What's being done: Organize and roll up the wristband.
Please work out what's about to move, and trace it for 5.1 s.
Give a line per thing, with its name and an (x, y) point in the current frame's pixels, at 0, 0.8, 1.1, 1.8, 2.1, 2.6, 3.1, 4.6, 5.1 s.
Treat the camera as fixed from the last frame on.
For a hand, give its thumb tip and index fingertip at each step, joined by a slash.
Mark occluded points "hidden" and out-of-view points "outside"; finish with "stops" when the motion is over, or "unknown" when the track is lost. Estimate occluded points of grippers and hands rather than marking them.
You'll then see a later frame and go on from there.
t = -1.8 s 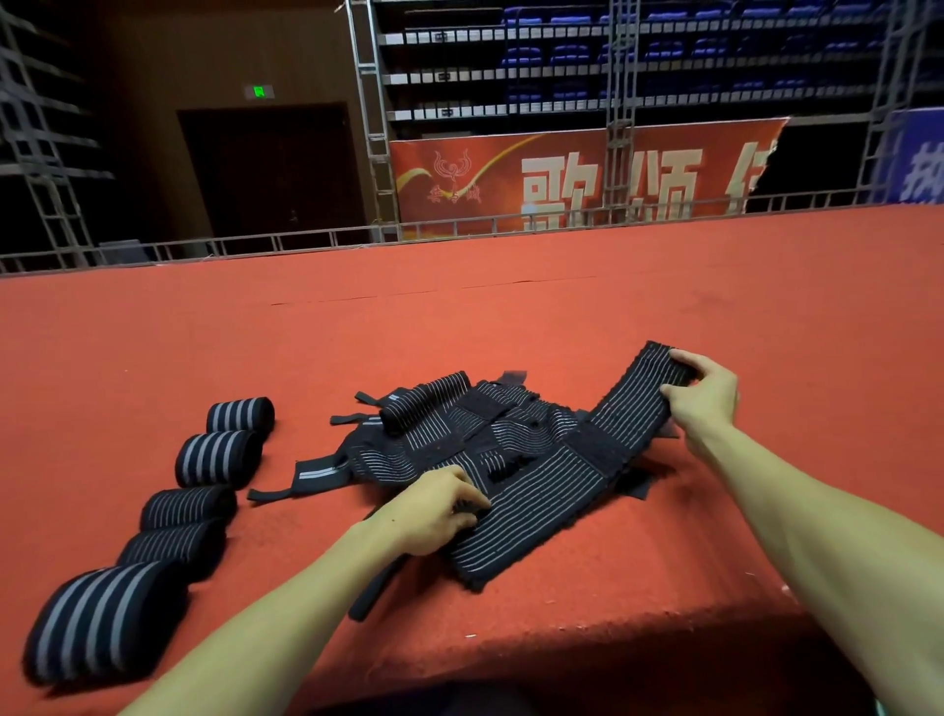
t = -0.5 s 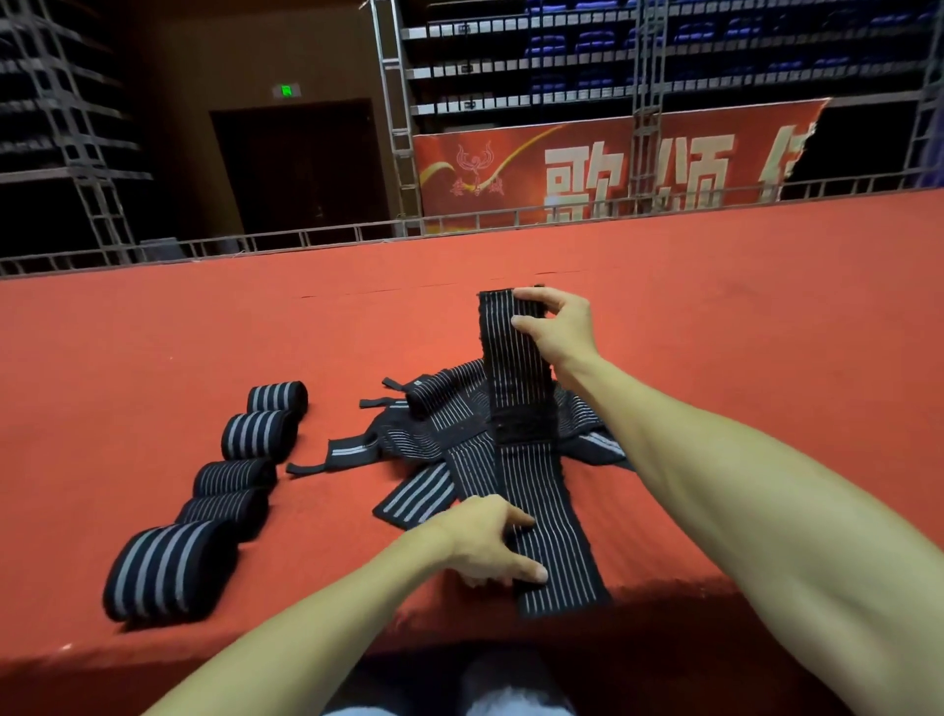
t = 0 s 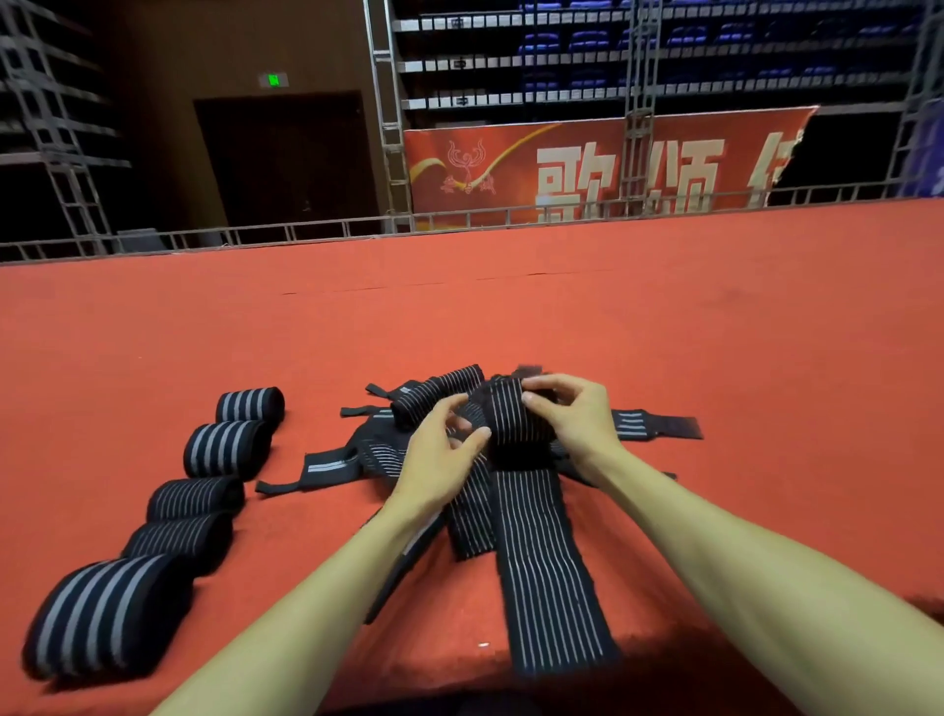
black pinstriped wristband: (531, 495) (516, 459) (515, 460) (508, 440) (511, 443) (508, 442) (509, 435) (504, 428) (504, 425)
left hand: (487, 426)/(474, 391) (486, 408)/(490, 403) (489, 403)/(493, 402) (483, 374)/(486, 365) (487, 387)/(487, 373) (482, 398)/(484, 383) (486, 388)/(485, 373) (491, 397)/(485, 377) (493, 405)/(484, 387)
right hand: (526, 401)/(523, 387) (504, 406)/(506, 399) (502, 409)/(505, 400) (496, 379)/(494, 363) (502, 392)/(499, 364) (497, 393)/(496, 376) (502, 390)/(502, 373) (500, 388)/(499, 362) (497, 390)/(497, 378)

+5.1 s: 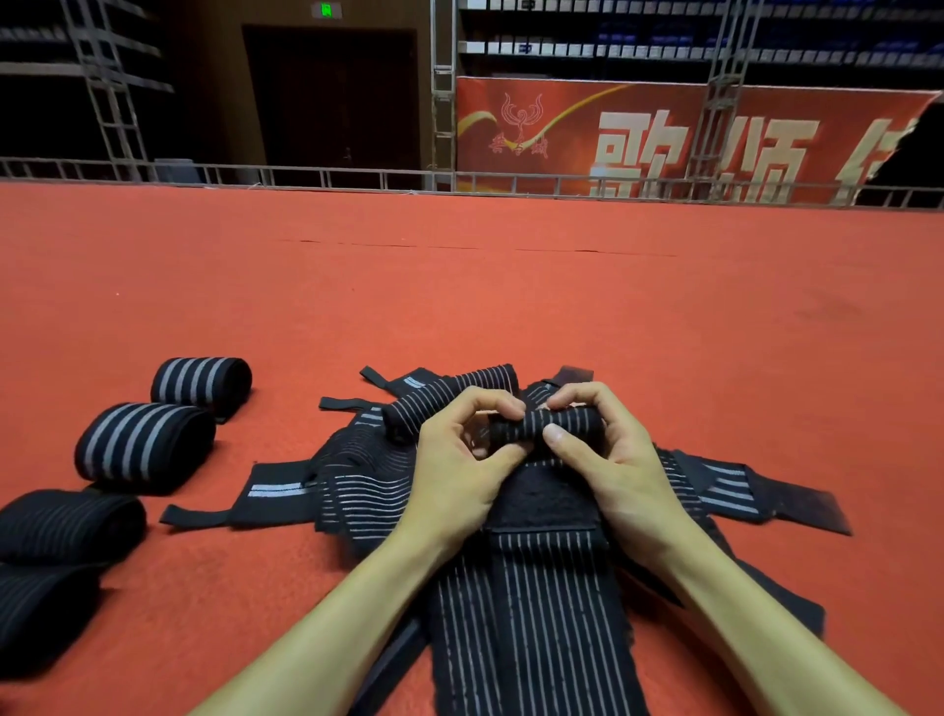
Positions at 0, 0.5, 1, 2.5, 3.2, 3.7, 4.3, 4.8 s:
black pinstriped wristband: (547, 487) (548, 477) (547, 469) (543, 463) (544, 460) (536, 458) (546, 445) (543, 438)
left hand: (530, 445)/(521, 418) (533, 430)/(532, 405) (540, 435)/(527, 387) (533, 425)/(529, 401) (538, 415)/(531, 394) (537, 428)/(535, 401) (547, 433)/(527, 388) (531, 452)/(529, 408)
right hand: (544, 431)/(546, 409) (550, 436)/(562, 395) (545, 429)/(552, 400) (543, 433)/(552, 408) (551, 444)/(549, 409) (539, 449)/(536, 397) (547, 437)/(553, 402) (532, 425)/(547, 391)

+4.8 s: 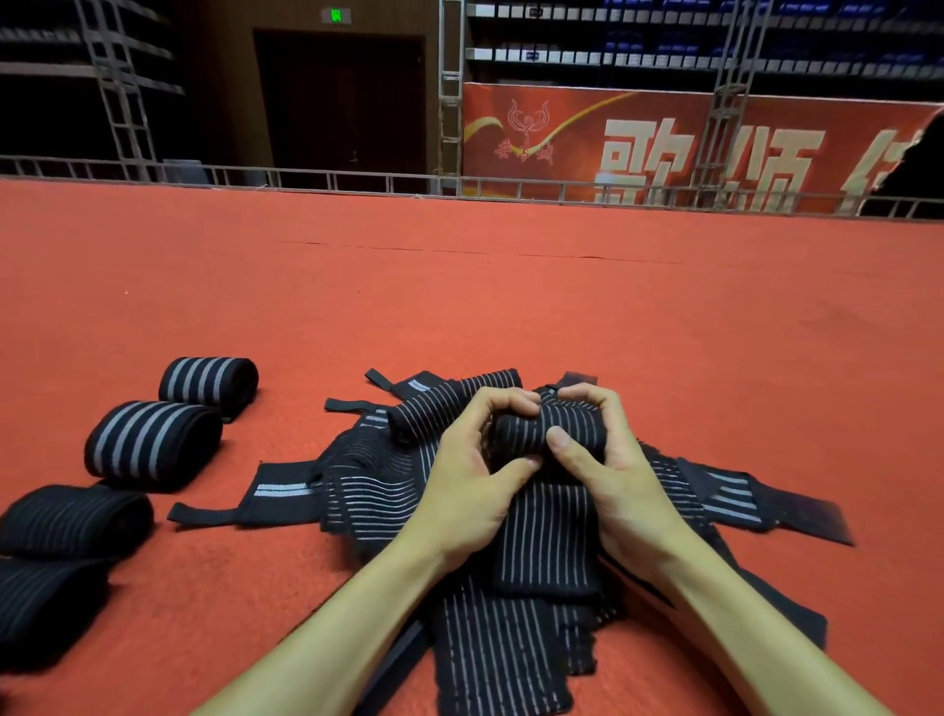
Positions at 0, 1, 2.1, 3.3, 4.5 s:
black pinstriped wristband: (547, 443) hidden (552, 445) hidden outside
left hand: (536, 457)/(534, 414) (548, 431)/(542, 387) (532, 432)/(532, 407) (187, 558)/(183, 540) (212, 558)/(227, 520)
right hand: (537, 430)/(553, 397) (555, 441)/(568, 405) (552, 445)/(571, 432) (225, 577)/(240, 531) (225, 567)/(243, 532)

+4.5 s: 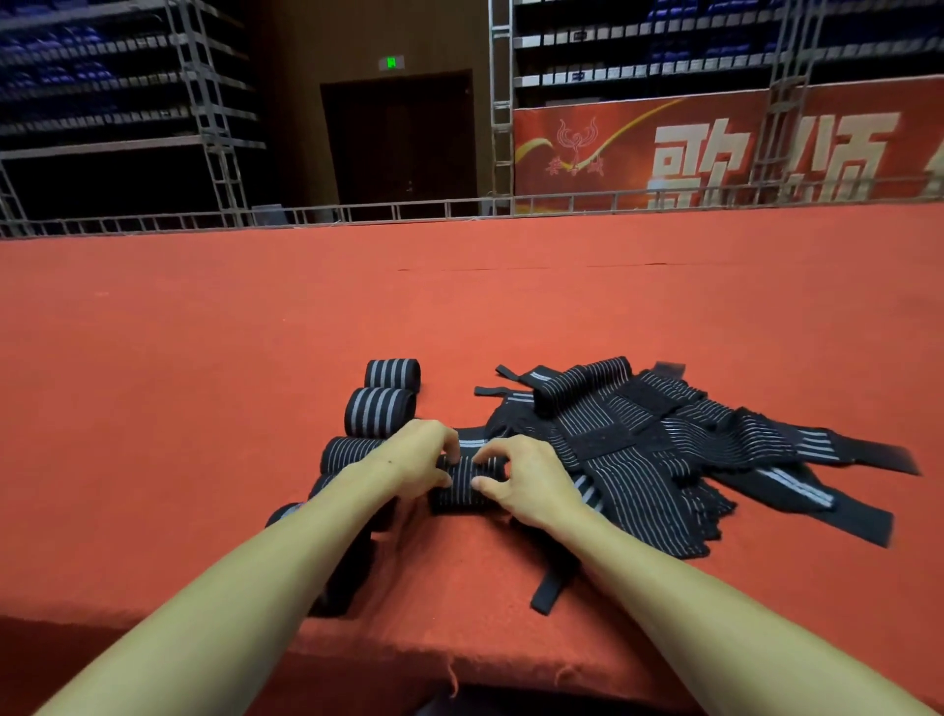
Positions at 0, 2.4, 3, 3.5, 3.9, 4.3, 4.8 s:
black pinstriped wristband: (637, 492) (820, 485) (835, 515) (877, 525) (830, 520) (777, 506) (767, 490)
left hand: (451, 476)/(452, 455) (652, 478)/(705, 457) (624, 491)/(663, 474) (846, 486)/(885, 474) (804, 496)/(821, 471) (748, 410)/(768, 401) (695, 397)/(735, 383)
right hand: (469, 476)/(471, 459) outside outside (868, 477)/(854, 452) (799, 443)/(781, 416) (757, 416)/(745, 420) (741, 399)/(741, 372)

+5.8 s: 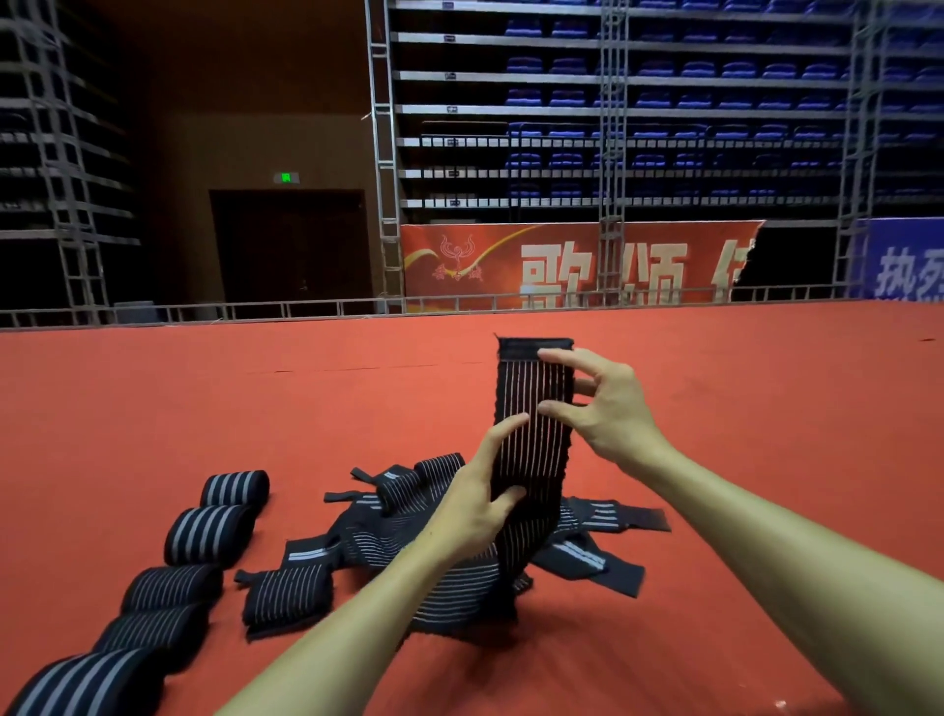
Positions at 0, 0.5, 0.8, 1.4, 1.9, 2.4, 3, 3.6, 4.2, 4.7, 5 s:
black pinstriped wristband: (528, 495) (589, 420) (602, 490) (576, 529) (572, 536) (572, 532) (573, 546) (572, 553) (575, 537) (579, 500) (570, 494)
black pinstriped wristband: (395, 534) (395, 534) (395, 534) (395, 534) (480, 491) (482, 490) (497, 498) (486, 515) (489, 506) (549, 481) (548, 467)
left hand: (517, 486)/(531, 412) (556, 499)/(568, 413) (564, 552)/(581, 481) (496, 514)/(498, 504) (480, 483)/(475, 475) (448, 498)/(472, 469) (470, 503)/(470, 508) (464, 495)/(470, 491) (476, 464)/(479, 460) (515, 384)/(528, 378) (510, 350)/(522, 339)
right hand: (538, 406)/(534, 353) (607, 291)/(616, 226) (615, 373)/(619, 316) (589, 447)/(589, 406) (588, 485)/(590, 445) (580, 481)/(578, 439) (579, 480)/(574, 437) (584, 487)/(576, 444) (582, 448)/(575, 424) (576, 367)/(568, 359) (587, 317)/(545, 346)

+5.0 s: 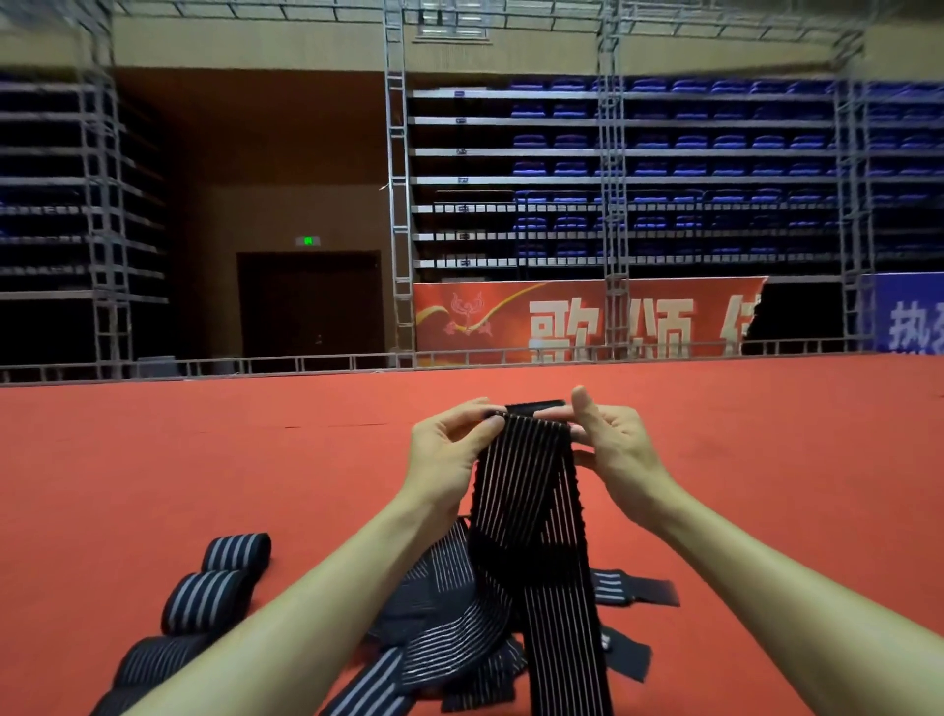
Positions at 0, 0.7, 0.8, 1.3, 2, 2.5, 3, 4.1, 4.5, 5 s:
black pinstriped wristband: (559, 568) (554, 576) (558, 578) (570, 572) (574, 576) (570, 586) (561, 585) (549, 575) (555, 558) (558, 536)
black pinstriped wristband: (499, 561) (490, 573) (497, 567) (515, 558) (520, 564) (515, 580) (507, 579) (498, 563) (508, 543) (520, 531)
left hand: (501, 422)/(511, 413) (495, 433)/(499, 421) (498, 429)/(505, 420) (505, 437)/(509, 431) (513, 434)/(515, 439) (510, 450)/(491, 459) (499, 433)/(475, 437) (488, 406)/(492, 404) (513, 466)/(500, 384) (520, 492)/(513, 406)
right hand: (570, 394)/(534, 418) (544, 436)/(547, 434) (550, 432)/(554, 430) (559, 416)/(562, 423) (573, 420)/(570, 426) (563, 429)/(563, 430) (540, 444)/(552, 432) (508, 454)/(504, 423) (529, 431)/(522, 393) (542, 403)/(537, 364)

